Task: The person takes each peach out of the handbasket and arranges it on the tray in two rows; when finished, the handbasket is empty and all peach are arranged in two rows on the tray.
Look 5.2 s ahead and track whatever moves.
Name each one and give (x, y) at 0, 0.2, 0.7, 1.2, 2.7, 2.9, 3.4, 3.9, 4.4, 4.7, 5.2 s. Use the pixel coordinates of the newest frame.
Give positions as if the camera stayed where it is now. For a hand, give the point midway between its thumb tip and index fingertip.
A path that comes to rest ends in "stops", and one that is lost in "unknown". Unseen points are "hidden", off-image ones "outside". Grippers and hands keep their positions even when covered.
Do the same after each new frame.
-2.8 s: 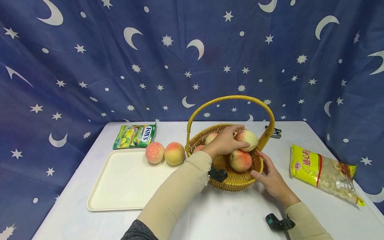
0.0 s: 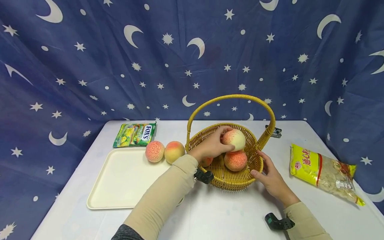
pale cream and pink peach: (234, 141) (234, 141) (231, 141) (231, 142) (197, 157) (188, 156) (168, 161) (155, 171) (150, 180) (150, 185) (149, 188)
left hand: (233, 138) (233, 136) (231, 136) (231, 138) (197, 155) (188, 155) (167, 160) (154, 168) (149, 178) (149, 183) (149, 186)

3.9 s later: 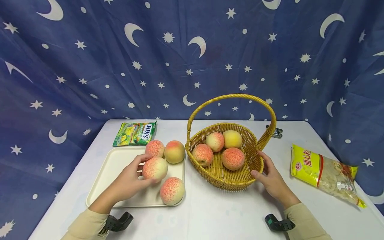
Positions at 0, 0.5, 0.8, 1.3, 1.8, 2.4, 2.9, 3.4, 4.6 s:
pale cream and pink peach: (155, 170) (149, 179) (149, 184) (149, 187) (148, 190) stops
left hand: (154, 167) (149, 178) (149, 183) (149, 186) (148, 188) (145, 189) (146, 180) (164, 169) (227, 160)

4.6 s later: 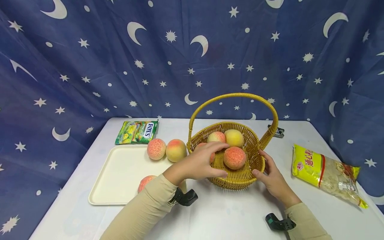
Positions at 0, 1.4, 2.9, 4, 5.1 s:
pink speckled peach: (235, 158) (236, 158) (237, 164) (238, 162) (202, 166)
left hand: (228, 159) (241, 158) (240, 162) (241, 160) (205, 163)

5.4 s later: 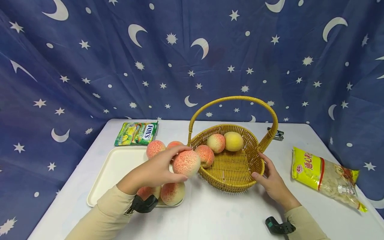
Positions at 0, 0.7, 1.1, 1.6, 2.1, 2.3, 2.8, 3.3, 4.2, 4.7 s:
pink speckled peach: (187, 163) (158, 150) (149, 145) (141, 145) (137, 146) (136, 147) (137, 148) stops
left hand: (189, 163) (159, 149) (151, 143) (143, 142) (139, 142) (137, 143) stops

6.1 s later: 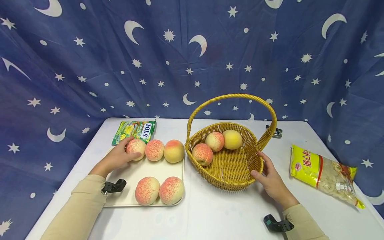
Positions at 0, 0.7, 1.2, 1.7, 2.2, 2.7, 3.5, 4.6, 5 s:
left hand: (137, 145) (147, 144) (170, 156) (197, 164) (213, 153) (215, 148) (217, 150) (213, 152) (213, 153)

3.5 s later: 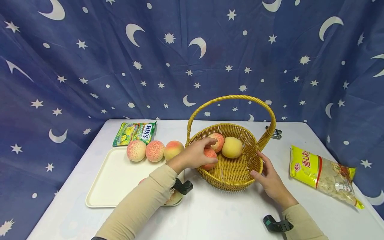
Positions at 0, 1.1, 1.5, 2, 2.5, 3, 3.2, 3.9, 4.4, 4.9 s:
left hand: (216, 150) (213, 152) (213, 154) (214, 157) (215, 157) (215, 153) (215, 153) (210, 155) (210, 155) (205, 155)

